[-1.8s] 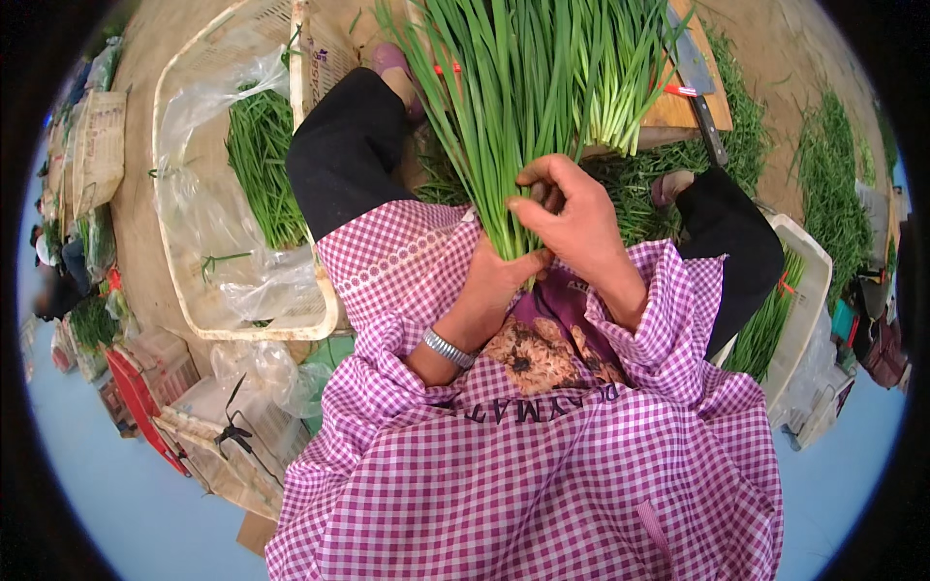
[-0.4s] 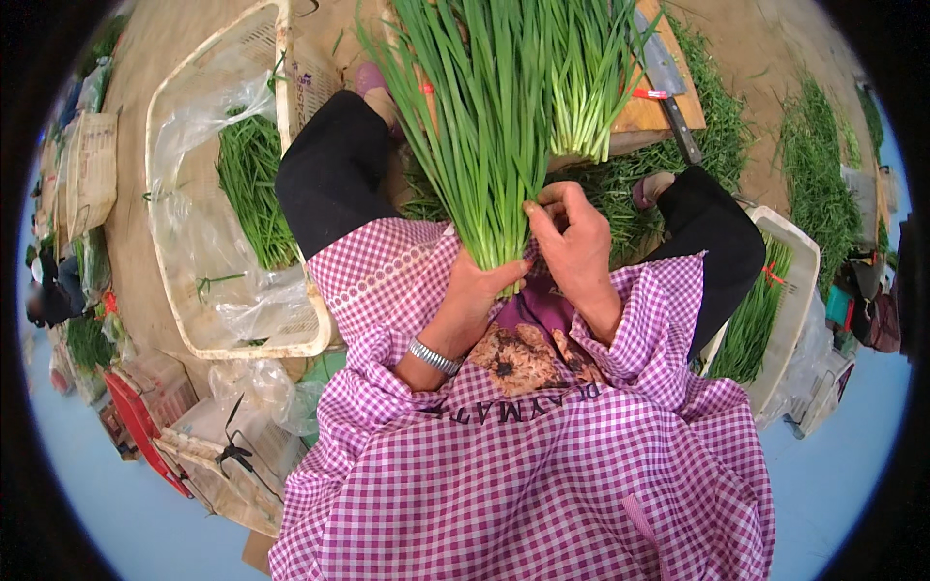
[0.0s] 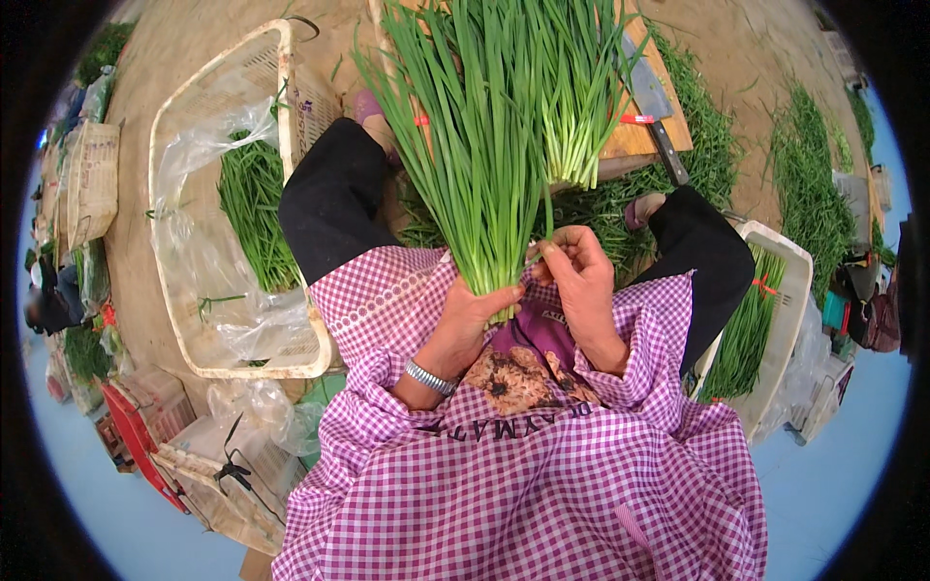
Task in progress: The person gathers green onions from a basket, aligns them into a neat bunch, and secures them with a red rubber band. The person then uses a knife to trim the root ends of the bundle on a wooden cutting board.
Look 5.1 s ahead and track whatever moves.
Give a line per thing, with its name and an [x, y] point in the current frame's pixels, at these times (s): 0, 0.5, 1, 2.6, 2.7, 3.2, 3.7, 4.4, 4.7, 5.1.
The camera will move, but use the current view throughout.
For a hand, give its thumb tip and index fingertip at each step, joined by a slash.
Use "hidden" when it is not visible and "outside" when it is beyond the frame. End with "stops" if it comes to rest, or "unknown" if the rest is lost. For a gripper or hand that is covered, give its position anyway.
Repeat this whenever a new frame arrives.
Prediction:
bunch of green onions: [477, 167] [481, 169] [481, 163] [476, 172] [477, 161] [448, 132] [464, 132] [488, 212] [494, 202] [489, 209]
left hand: [519, 291]/[513, 261] [514, 283]/[515, 269] [517, 284]/[518, 265] [494, 287]/[500, 279] [487, 281]/[492, 276] [438, 291]/[423, 261] [465, 305]/[435, 262] [470, 207]/[483, 197] [491, 203]/[491, 184] [487, 205]/[496, 191]
right hand: [545, 246]/[546, 242] [550, 299]/[540, 293] [522, 347]/[524, 336] [510, 349]/[528, 339] [523, 367]/[534, 354] [414, 264]/[488, 213] [437, 244]/[460, 222] [523, 288]/[493, 265] [506, 279]/[487, 244] [508, 263]/[493, 257]

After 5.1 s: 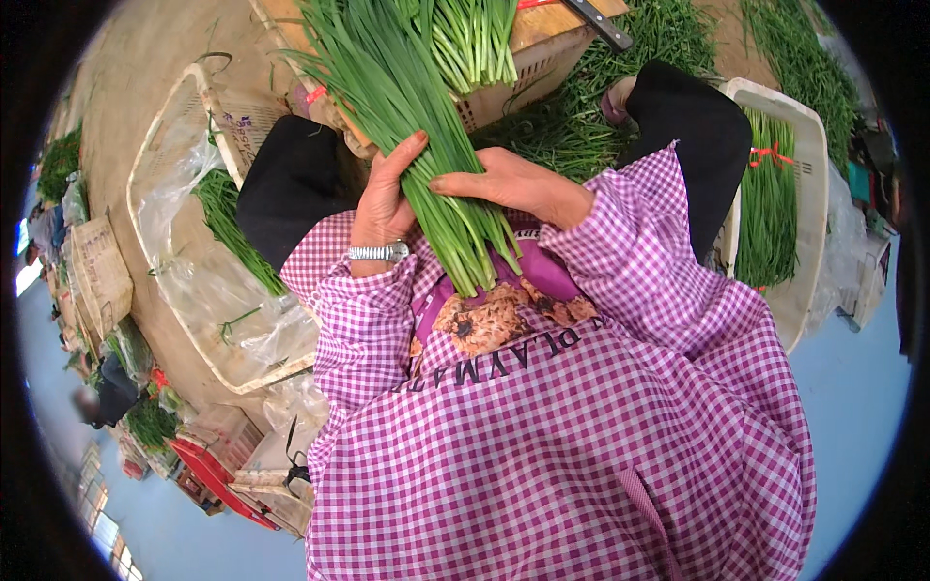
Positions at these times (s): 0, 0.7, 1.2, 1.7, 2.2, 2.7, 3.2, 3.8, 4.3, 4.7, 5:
bunch of green onions: [414, 138] [422, 142] [430, 142] [264, 114] [280, 97] [436, 1] [436, 11] outside outside outside outside
left hand: [412, 136]/[424, 119] [402, 130]/[427, 115] [414, 127]/[430, 115] [319, 139]/[302, 104] [322, 123]/[320, 100] outside outside [339, 49]/[360, 70] [458, 30]/[420, 34] [449, 44]/[411, 49] [458, 45]/[414, 54]
right hand: [440, 184]/[435, 183] [745, 279]/[752, 272] [471, 192]/[481, 173] [383, 183]/[375, 106] [386, 197]/[394, 142] outside [439, 9]/[481, 5] [539, 15]/[538, 35] [466, 32]/[464, 35] [485, 35]/[484, 40] [473, 42]/[470, 42]

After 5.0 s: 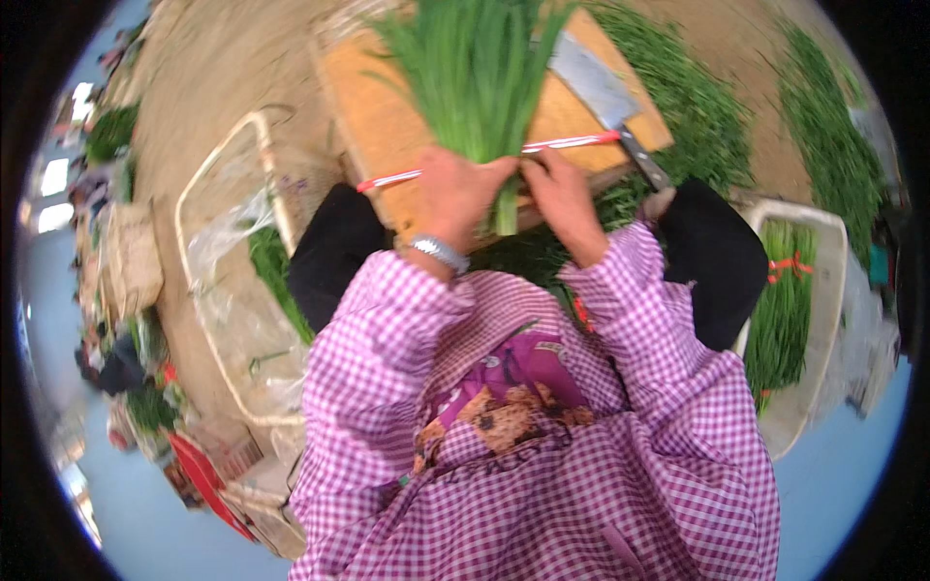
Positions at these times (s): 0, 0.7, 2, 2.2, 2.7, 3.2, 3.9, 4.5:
bunch of green onions: hidden hidden hidden hidden [298, 304] [321, 301] [321, 300] [282, 297]
left hand: [516, 164]/[477, 160] [300, 277]/[287, 267] [339, 326]/[337, 328] [362, 317]/[351, 329] [325, 331]/[308, 329] [338, 330]/[317, 334] [343, 327]/[334, 331] [299, 331]/[305, 332]
right hand: [529, 161]/[526, 157] [598, 234]/[592, 237] [530, 293]/[548, 311] [538, 296]/[554, 312] [521, 301]/[534, 315] [516, 302]/[533, 302] [529, 307]/[542, 307] [281, 321]/[283, 310]

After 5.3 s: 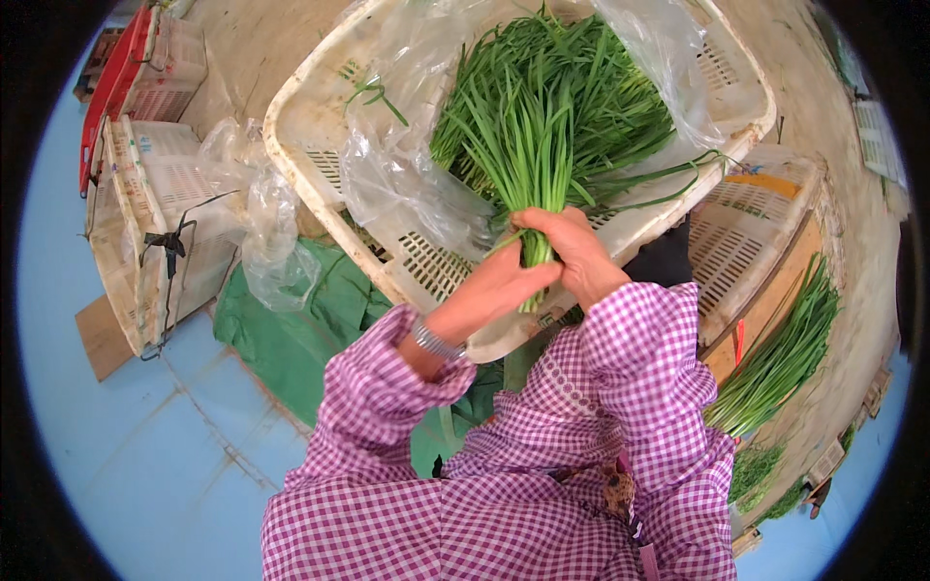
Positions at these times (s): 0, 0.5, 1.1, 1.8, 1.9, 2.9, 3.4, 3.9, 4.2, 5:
bunch of green onions: [533, 167] [645, 334] [671, 361] [677, 351] [701, 343] [791, 454] [697, 346] [663, 317] [660, 331] [665, 326]
left hand: [550, 267]/[548, 249] [649, 424]/[695, 338] [686, 376]/[700, 348] [687, 393]/[694, 361] [689, 402]/[697, 374] [709, 474]/[757, 416] [711, 367]/[718, 354] [688, 318]/[688, 316] [685, 304]/[686, 311] [684, 306]/[684, 310]
right hand: [520, 212]/[516, 213] [619, 466]/[596, 425] [646, 483]/[658, 470] [642, 470]/[676, 456] [651, 446]/[709, 428] [779, 456]/[789, 426] [816, 389]/[815, 352] [656, 448]/[674, 445] [652, 465]/[660, 464] [657, 436]/[675, 437]

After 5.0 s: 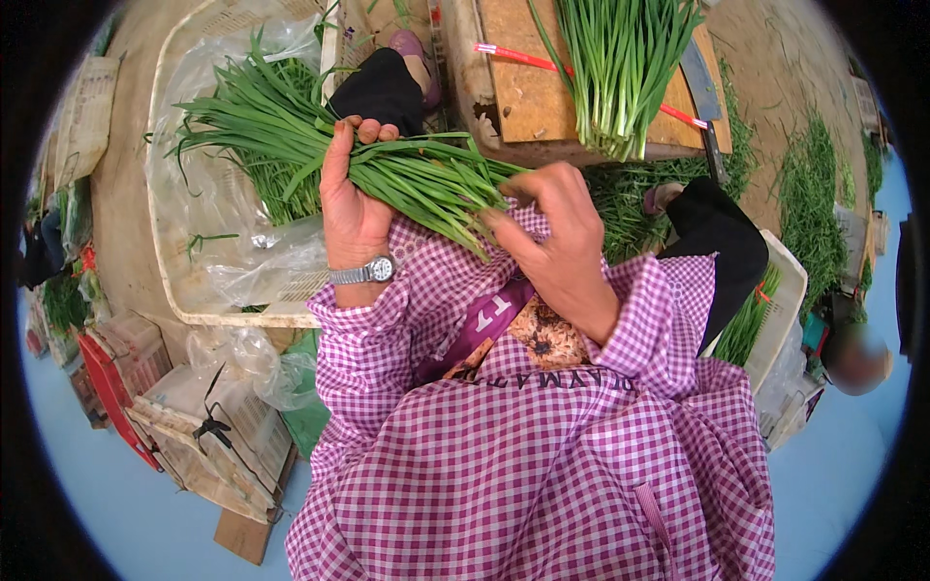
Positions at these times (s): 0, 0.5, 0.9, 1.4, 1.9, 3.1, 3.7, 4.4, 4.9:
bunch of green onions: [356, 150] [352, 153] [334, 143] [356, 161] [343, 147] [354, 150] [365, 158] [346, 160] [351, 157]
left hand: [334, 128]/[353, 124] [335, 137]/[354, 126] [366, 139]/[376, 123] [331, 140]/[344, 137] [358, 142]/[368, 125] [352, 135]/[360, 124] [330, 134]/[339, 128] [320, 128]/[327, 127] [327, 127]/[334, 126]
right hand: [498, 210]/[517, 189] [610, 187]/[608, 181] [456, 158]/[464, 146] [598, 176]/[584, 186] [498, 204]/[504, 184] [556, 150]/[542, 151] [500, 217]/[515, 205] [472, 236]/[482, 232] [450, 244]/[472, 220]

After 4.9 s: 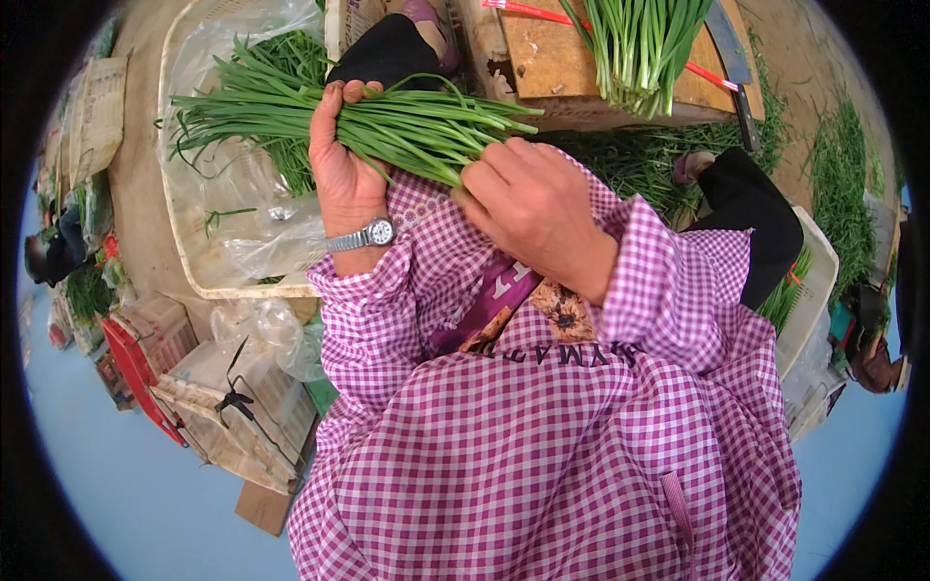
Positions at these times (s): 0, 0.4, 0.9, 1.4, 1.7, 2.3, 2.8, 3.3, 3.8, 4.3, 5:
left hand: [329, 94]/[336, 92] [318, 95]/[326, 95] [325, 94]/[335, 99] [303, 100]/[315, 102] [307, 105]/[318, 105] [300, 107]/[306, 112] [312, 107]/[314, 109] [322, 108]/[323, 111] [323, 104]/[328, 102] [323, 110]/[327, 106] [339, 118]/[337, 103]
right hand: [462, 207]/[484, 182] [560, 194]/[566, 197] [500, 153]/[507, 158] [550, 193]/[547, 193] [495, 201]/[500, 192] [539, 170]/[543, 153] [515, 204]/[528, 196] [479, 178]/[485, 166] [489, 203]/[502, 182] [615, 236]/[606, 234] [532, 160]/[538, 154]

